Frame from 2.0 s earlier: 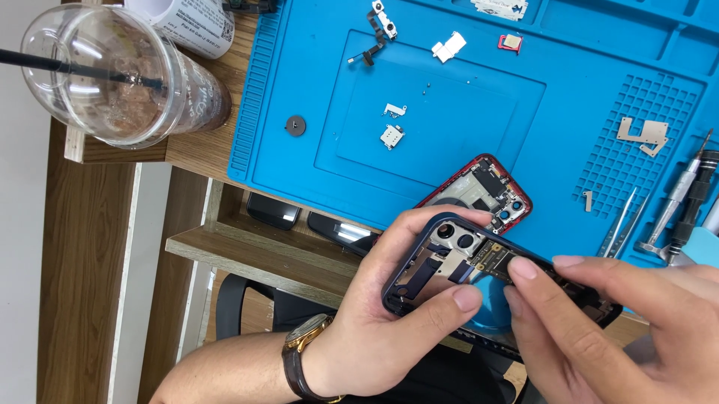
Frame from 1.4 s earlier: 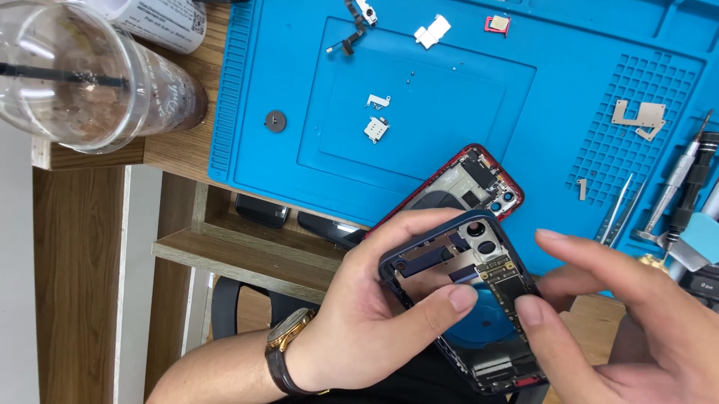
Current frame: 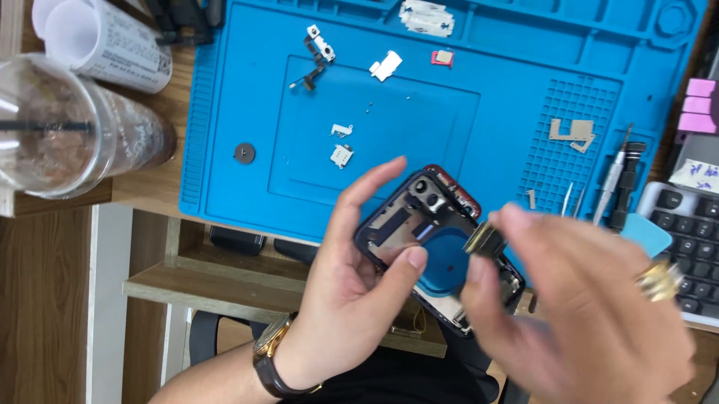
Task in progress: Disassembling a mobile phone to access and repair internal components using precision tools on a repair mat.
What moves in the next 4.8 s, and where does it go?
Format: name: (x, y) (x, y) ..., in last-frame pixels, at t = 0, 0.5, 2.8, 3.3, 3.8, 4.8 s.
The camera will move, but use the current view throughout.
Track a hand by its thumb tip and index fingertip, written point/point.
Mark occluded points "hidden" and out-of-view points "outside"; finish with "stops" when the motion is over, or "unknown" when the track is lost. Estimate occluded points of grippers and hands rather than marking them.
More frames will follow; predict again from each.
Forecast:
dark blue phone housing: (440, 254) (384, 245) (542, 193) (478, 190) stops
red phone housing: (455, 193) (455, 193) (363, 237) (317, 221) (352, 225) (326, 225)
phone logic board: (485, 240) (577, 50) hidden hidden hidden hidden
left hand: (422, 249)/(400, 165) (384, 222)/(344, 156) (294, 253)/(296, 285) (253, 220)/(234, 262) (330, 280)/(300, 229) (319, 269)/(293, 201)
right hand: (481, 250)/(504, 211) (637, 24)/(656, 68) (541, 258)/(561, 208) (507, 256)/(542, 197) (648, 287)/(656, 267) (574, 286)/(559, 290)

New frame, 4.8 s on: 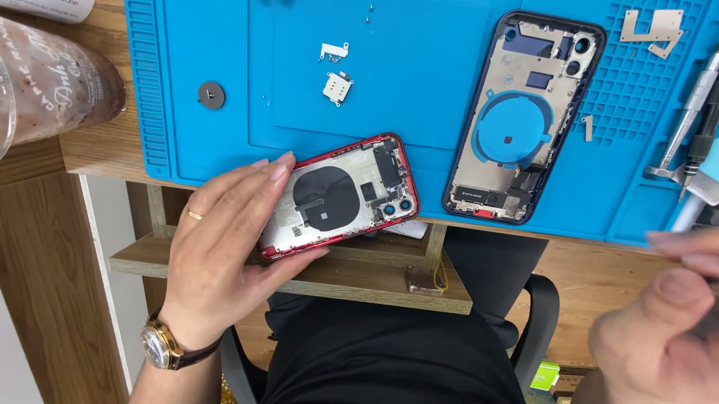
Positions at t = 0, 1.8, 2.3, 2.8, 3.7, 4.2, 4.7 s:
red phone housing: (331, 196) (234, 211) (273, 221) (267, 225) (267, 221) (272, 215) (260, 210)
metal tweezers: hidden (424, 198) (350, 204) (340, 196) (345, 202) (348, 202) (333, 192)
left hand: (328, 248)/(284, 168) (273, 274)/(85, 193) (271, 233)/(148, 213) (273, 236)/(141, 205) (283, 248)/(127, 186) (271, 245)/(168, 186) (263, 237)/(151, 176)
right hand: (672, 253)/(636, 253) (413, 214)/(415, 175) (311, 220)/(315, 193) (301, 203)/(308, 190) (306, 213)/(323, 197) (307, 207)/(318, 189) (288, 178)/(304, 183)

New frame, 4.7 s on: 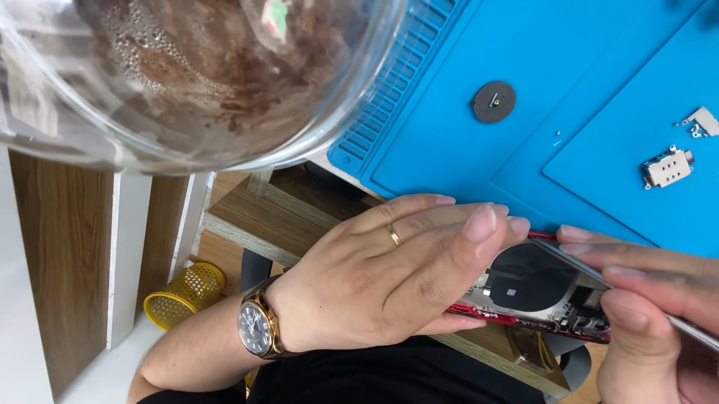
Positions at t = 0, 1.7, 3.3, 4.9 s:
red phone housing: (528, 281) (627, 310) stops
metal tweezers: (618, 286) outside outside outside
left hand: (509, 312)/(491, 227) (586, 373)/(623, 308) outside outside
right hand: (628, 278)/(608, 271) outside (687, 305)/outside outside/(709, 309)

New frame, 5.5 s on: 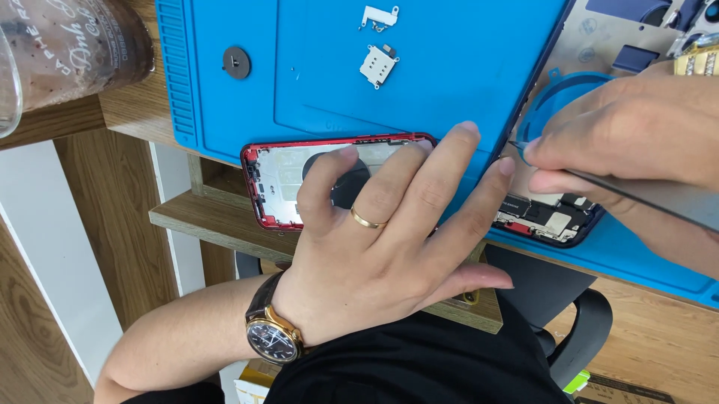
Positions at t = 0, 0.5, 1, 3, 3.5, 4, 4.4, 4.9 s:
red phone housing: (320, 180) (320, 180) (320, 180) (207, 219) (237, 223) (262, 210) (340, 193) (349, 183)
metal tweezers: (624, 189) (624, 182) (625, 173) hidden hidden (463, 294) (486, 319) (558, 214)
left hand: (531, 282)/(502, 161) (543, 255)/(497, 152) (543, 288)/(508, 150) (146, 376)/(150, 323) (177, 365)/(179, 315) (138, 286)/(133, 278) (251, 275)/(217, 177) (248, 237)/(237, 140)
right hand: (534, 194)/(520, 172) (527, 194)/(524, 182) (555, 183)/(533, 143) unknown

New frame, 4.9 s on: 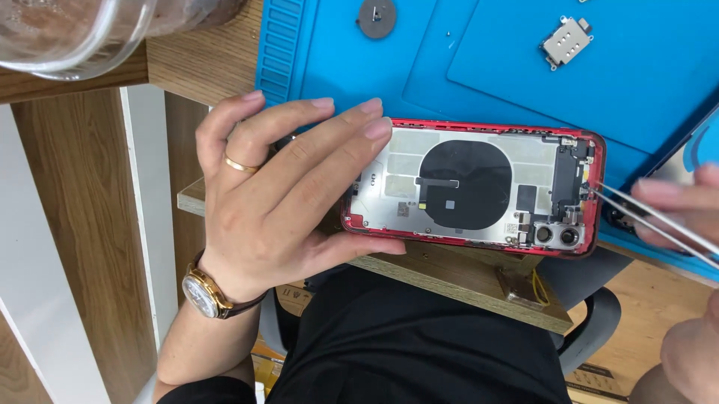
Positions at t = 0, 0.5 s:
metal tweezers: (663, 227) (587, 180)
left hand: (402, 250)/(379, 130) (369, 226)/(366, 129)
right hand: (718, 271)/(660, 185) (607, 209)/(594, 173)

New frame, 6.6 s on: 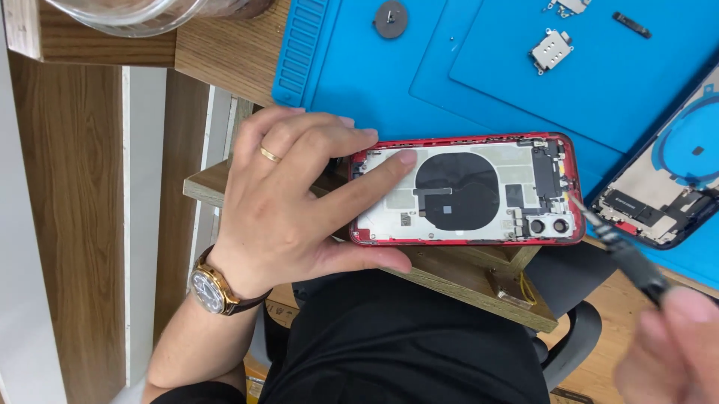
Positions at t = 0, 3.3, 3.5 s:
red phone housing: (463, 191) (440, 210) (445, 222)
black precision screwdriver: (631, 260) (668, 295) (615, 260)
left hand: (411, 279)/(401, 158) (385, 239)/(373, 201) (369, 234)/(381, 227)
right hand: (592, 308)/(627, 262) (632, 370)/(602, 307) (662, 291)/(657, 278)

